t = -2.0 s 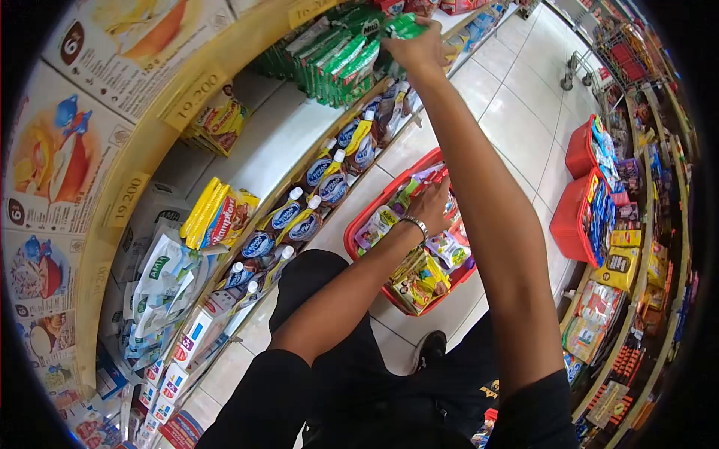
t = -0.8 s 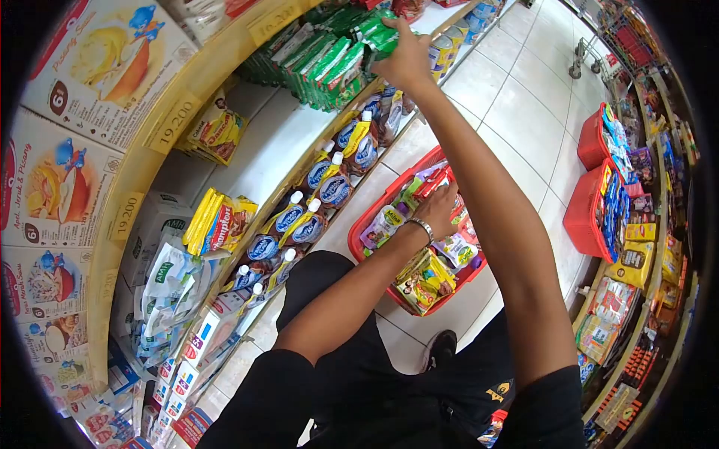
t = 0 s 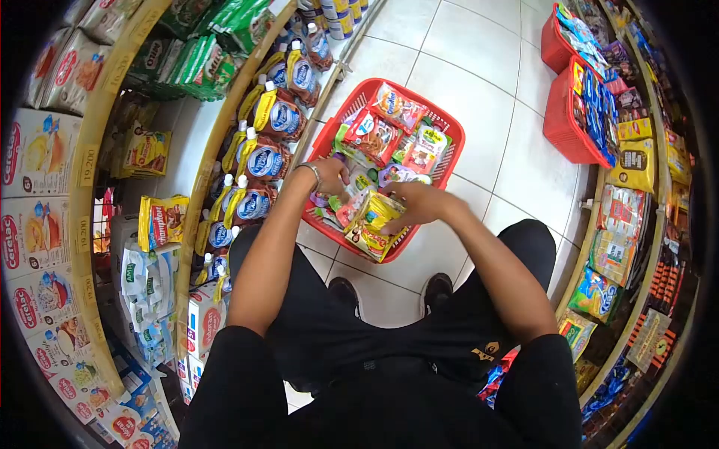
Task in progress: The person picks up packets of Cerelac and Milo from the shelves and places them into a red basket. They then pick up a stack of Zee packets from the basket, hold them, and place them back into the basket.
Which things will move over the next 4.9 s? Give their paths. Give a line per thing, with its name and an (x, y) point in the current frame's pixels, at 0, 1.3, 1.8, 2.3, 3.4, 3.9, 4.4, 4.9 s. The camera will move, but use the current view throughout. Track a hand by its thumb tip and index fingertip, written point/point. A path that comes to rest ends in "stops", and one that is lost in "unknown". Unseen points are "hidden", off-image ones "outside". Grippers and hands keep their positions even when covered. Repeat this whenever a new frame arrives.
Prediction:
stack of yellow packets: (375, 222) (391, 113) (383, 127) (376, 126) (398, 136) (381, 128) (376, 140) (371, 138)
left hand: (343, 201)/(342, 181) (326, 121)/(355, 98) (379, 170)/(361, 107) (371, 130)/(365, 109) (381, 138)/(358, 116) (389, 156)/(347, 110) (375, 155)/(378, 128) (371, 144)/(374, 126)
right hand: (390, 237)/(390, 194) (432, 108)/(388, 111) (418, 119)/(369, 133) (410, 112)/(366, 130) (425, 124)/(401, 128) (387, 134)/(387, 124) (376, 150)/(378, 133) (372, 139)/(373, 125)

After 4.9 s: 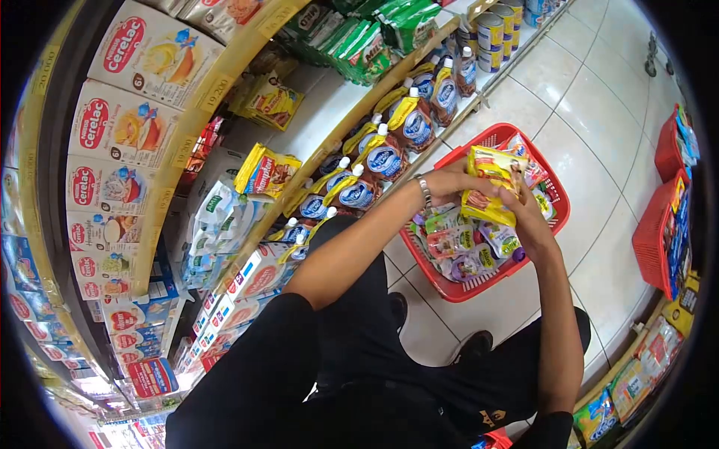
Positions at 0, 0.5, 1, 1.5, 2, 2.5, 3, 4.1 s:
stack of yellow packets: (493, 184) (492, 172) (509, 166) (498, 180) (484, 178) (462, 171) (463, 171) (425, 203)
left hand: (494, 192)/(500, 175) (488, 211)/(499, 160) (493, 207)/(492, 122) (513, 191)/(499, 145) (501, 188)/(463, 148) (308, 92)/(277, 62) (274, 129)/(253, 70) (448, 257)/(414, 177)
right hand: (498, 188)/(499, 173) (490, 219)/(517, 163) (504, 206)/(549, 151) (496, 220)/(524, 155) (478, 217)/(503, 155) (451, 210)/(468, 174) (455, 215)/(480, 162) (445, 271)/(457, 183)

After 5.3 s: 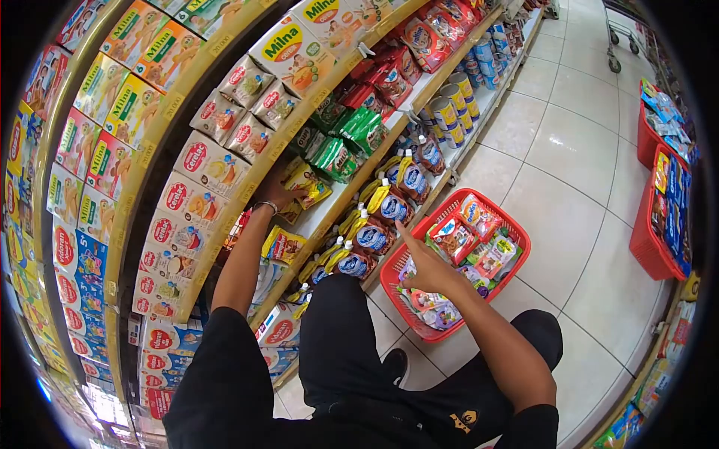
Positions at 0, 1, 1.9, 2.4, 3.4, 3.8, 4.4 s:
left hand: (305, 191)/(282, 162) (313, 200)/(288, 164) (287, 222)/(267, 189) (283, 219)/(274, 183) (450, 246)/(435, 225) (441, 251)/(435, 230) (443, 243)/(450, 222)
right hand: (402, 286)/(401, 221) (405, 287)/(400, 225) (412, 289)/(403, 229) (427, 299)/(419, 263) (457, 310)/(464, 294) (460, 282)/(469, 268) (452, 257)/(460, 257)

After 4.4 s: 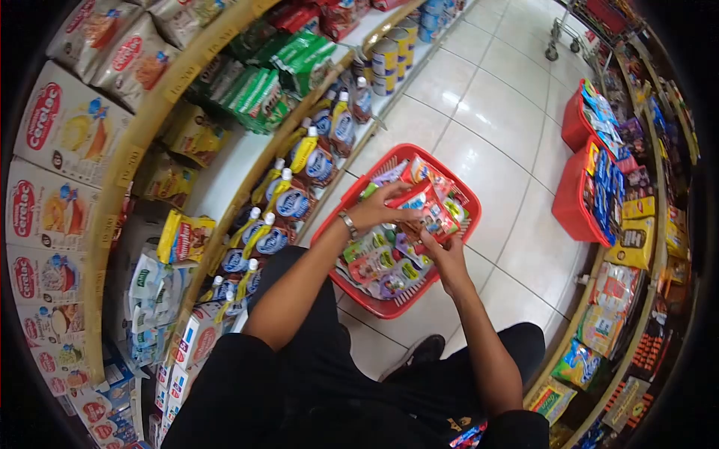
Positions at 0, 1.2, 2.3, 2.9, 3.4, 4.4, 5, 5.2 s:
stack of red Zee packets: (426, 212) (430, 201) (430, 199) (430, 189) (428, 276) hidden hidden hidden
left hand: (417, 216)/(407, 186) (422, 200)/(416, 185) (426, 207)/(420, 183) (421, 208)/(419, 183) (415, 286)/(395, 248) unknown
right hand: (425, 232)/(425, 228) (426, 231)/(431, 220) (450, 209)/(446, 201) (432, 216)/(451, 192) (438, 297)/(441, 277) unknown

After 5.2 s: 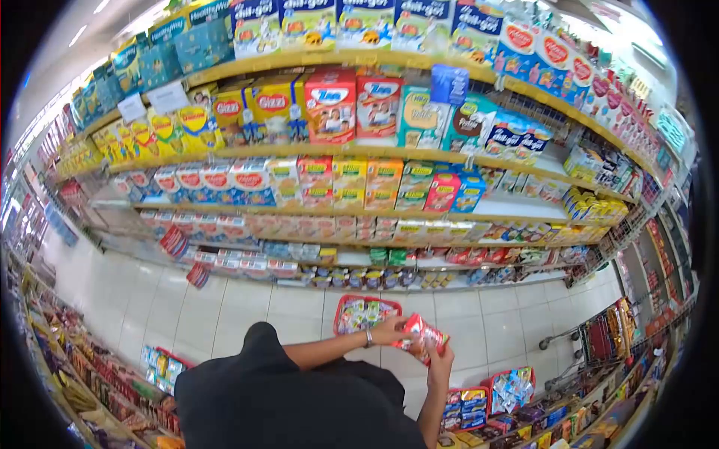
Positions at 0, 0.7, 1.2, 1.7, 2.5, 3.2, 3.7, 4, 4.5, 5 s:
stack of red Zee packets: (422, 338) (342, 305) (334, 279) (322, 274) (310, 259) (302, 266) (318, 270) (347, 290) (385, 291) (419, 311)
left hand: (416, 336)/(417, 327) (338, 311)/(342, 296) (325, 280)/(328, 276) (313, 281)/(320, 269) (302, 261)/(312, 252) (295, 276)/(298, 244) (310, 277)/(312, 266) (331, 286)/(337, 270) (383, 291)/(385, 280) (419, 316)/(421, 300)
right hand: (428, 342)/(433, 334) (342, 309)/(354, 287) (335, 290)/(360, 266) (321, 281)/(345, 253) (306, 266)/(337, 234) (311, 280)/(315, 252) (310, 282)/(334, 251) (345, 288)/(364, 276) (382, 305)/(408, 290) (415, 321)/(427, 309)

